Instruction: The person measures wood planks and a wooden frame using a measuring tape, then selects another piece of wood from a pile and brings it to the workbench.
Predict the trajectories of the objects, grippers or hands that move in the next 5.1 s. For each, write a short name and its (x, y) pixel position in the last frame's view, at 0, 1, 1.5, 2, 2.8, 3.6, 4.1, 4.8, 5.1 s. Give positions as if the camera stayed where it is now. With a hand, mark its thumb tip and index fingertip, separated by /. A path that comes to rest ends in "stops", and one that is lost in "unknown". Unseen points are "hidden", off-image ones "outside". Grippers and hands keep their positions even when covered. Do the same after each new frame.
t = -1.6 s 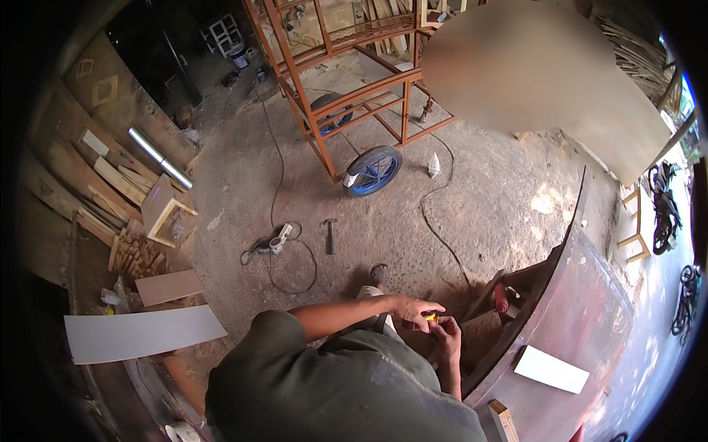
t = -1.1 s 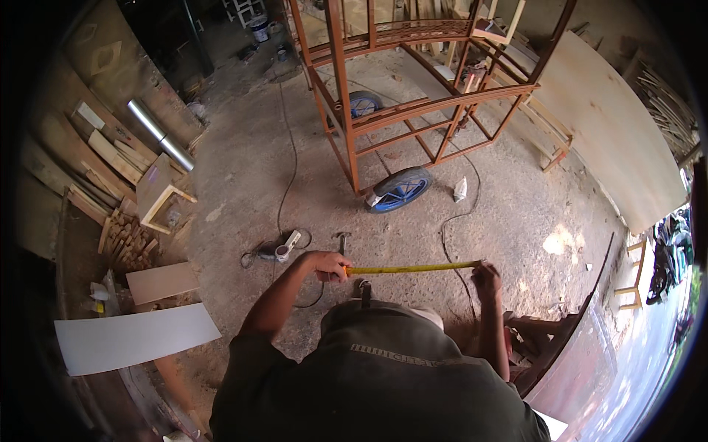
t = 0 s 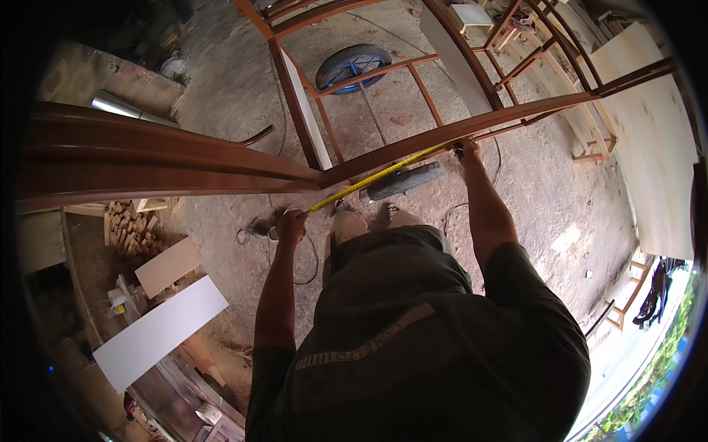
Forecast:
yellow and orange tape measure: (299, 214) (312, 194) (313, 195) (314, 196) (315, 196) (316, 194) (359, 262) (411, 348) (429, 410)
left hand: (309, 210)/(302, 221) (314, 189)/(306, 189) (312, 187)/(305, 193) (312, 187)/(308, 191) (311, 186)/(308, 191) (317, 191)/(311, 193) (372, 250)/(362, 252) (436, 353)/(424, 348) (450, 414)/(439, 410)
right hand: (458, 133)/(455, 136) (465, 131)/(462, 135) (465, 130)/(462, 134) (466, 132)/(463, 135) (466, 133)/(464, 136) (472, 136)/(467, 140) (504, 232)/(497, 232) (453, 381)/(444, 372) (438, 414)/(444, 398)

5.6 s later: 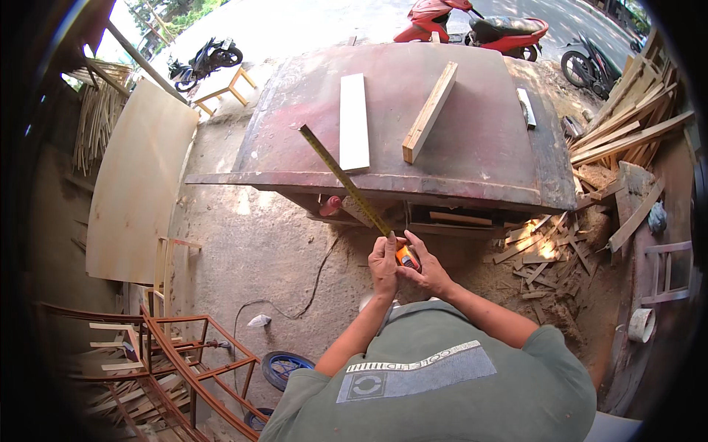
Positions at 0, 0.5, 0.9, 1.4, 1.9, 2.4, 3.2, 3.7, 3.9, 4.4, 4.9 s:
yellow and orange tape measure: (407, 257) (461, 205) (479, 173) (471, 161) (468, 164) (461, 162) (461, 162) (465, 164) stops
left hand: (388, 237)/(402, 243) (351, 128)/(364, 137) (368, 110)/(374, 119) (355, 118)/(360, 125) (417, 157)/(403, 132) (415, 159)/(413, 137) stops
right hand: (397, 273)/(405, 233) (461, 224)/(457, 198) (480, 189)/(476, 169) (471, 172)/(466, 157) (465, 170)/(462, 157) (459, 169)/(456, 155) (459, 169)/(456, 155) (462, 171)/(459, 156) (462, 172)/(460, 157) stops

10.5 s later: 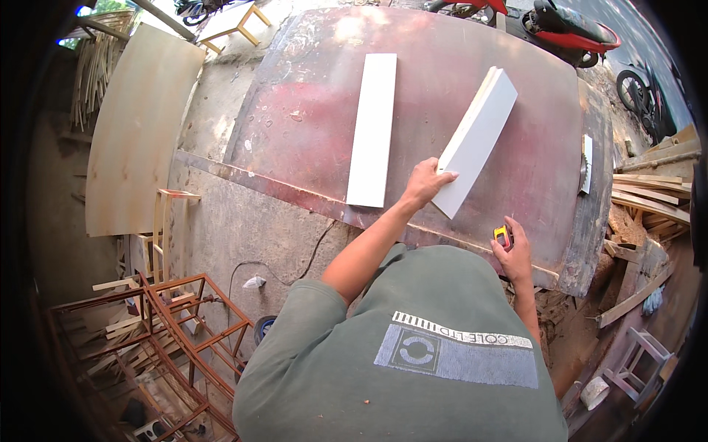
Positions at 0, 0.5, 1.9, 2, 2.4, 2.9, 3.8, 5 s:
yellow and orange tape measure: (503, 236) (491, 235) (545, 265) (538, 275) (534, 277) (487, 198) hidden hidden
flat white plank: (373, 129) (373, 129) (513, 210) (514, 214) (511, 237) (521, 249) (521, 249) hidden
stack of white-faced wooden boards: (475, 140) (317, 102) (311, 130) (311, 130) (311, 130) (311, 130) hidden hidden
left hand: (455, 176)/(444, 170) (314, 140)/(315, 139) (487, 218)/(482, 207) (486, 196)/(489, 168) (480, 224)/(485, 200) (482, 161)/(492, 173) (494, 219)/(503, 192) (479, 376)/(477, 361)
right hand: (495, 242)/(507, 218) (481, 242)/(493, 219) (527, 265)/(562, 251) (521, 273)/(554, 261) (521, 275)/(547, 265) (485, 213)/(519, 187) (430, 353)/(442, 355) (451, 421)/(452, 419)

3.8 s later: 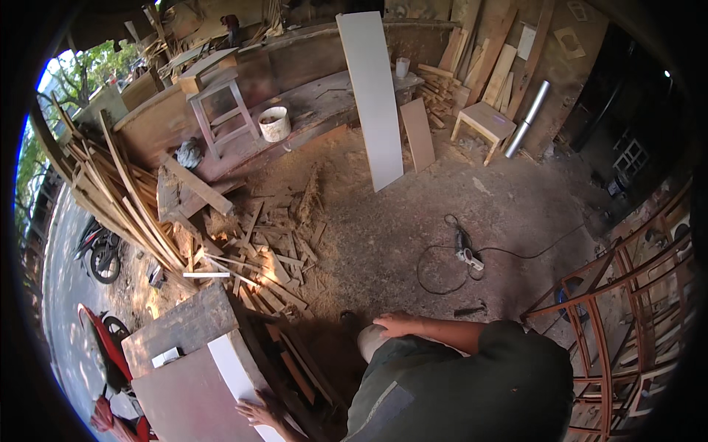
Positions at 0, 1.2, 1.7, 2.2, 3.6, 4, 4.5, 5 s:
left hand: (257, 393)/(238, 401) (365, 247)/(361, 261) (367, 146)/(361, 151) (423, 168)/(421, 170) (449, 113)/(446, 119) (453, 107)/(448, 111) (445, 95)/(443, 101) (441, 89)/(439, 94)
right hand: (380, 338)/(374, 322) (416, 213)/(416, 209) (481, 248)/(482, 252) (480, 205)/(481, 210) (507, 122)/(507, 125) (504, 98)/(503, 100) (482, 65)/(482, 69) (480, 64)/(483, 66)

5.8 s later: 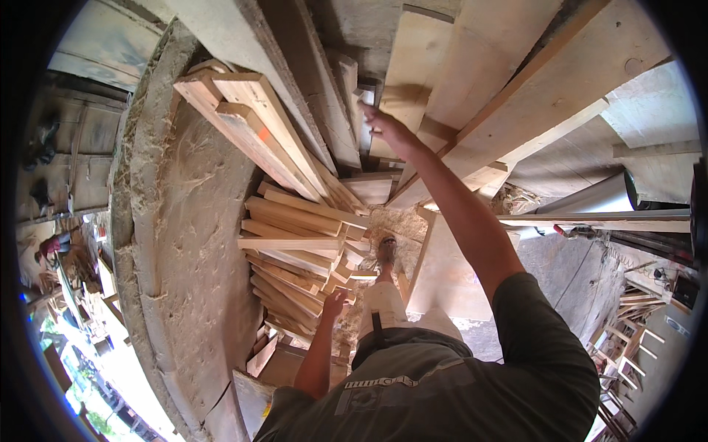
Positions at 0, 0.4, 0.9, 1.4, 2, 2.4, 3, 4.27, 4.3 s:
short wide pale plank: (407, 83) (407, 83) (423, 84) (363, 94) (326, 105) stops
long broad wooden plank: (481, 64) (481, 64) (481, 64) (387, 60) (402, 7) stops
long thick reddish plank: (537, 99) (537, 99) (517, 110) (521, 115) (544, 103) (542, 111) (476, 68) (521, 225) (521, 225)
left hand: (345, 290)/(346, 290) (363, 234)/(361, 230) (424, 78)/(405, 62) (349, 114)/(335, 125) (368, 229)/(359, 227) (360, 290)/(350, 285) (354, 292)/(347, 290) (438, 327)/(430, 323) (446, 327)/(439, 322)
right hand: (364, 120)/(358, 104) (466, 199)/(460, 194) (492, 151)/(493, 136) (488, 154)/(483, 141) (429, 154)/(429, 142) (401, 149)/(399, 137) (418, 160)/(414, 148) (475, 439)/(481, 437) (472, 439)/(477, 438)

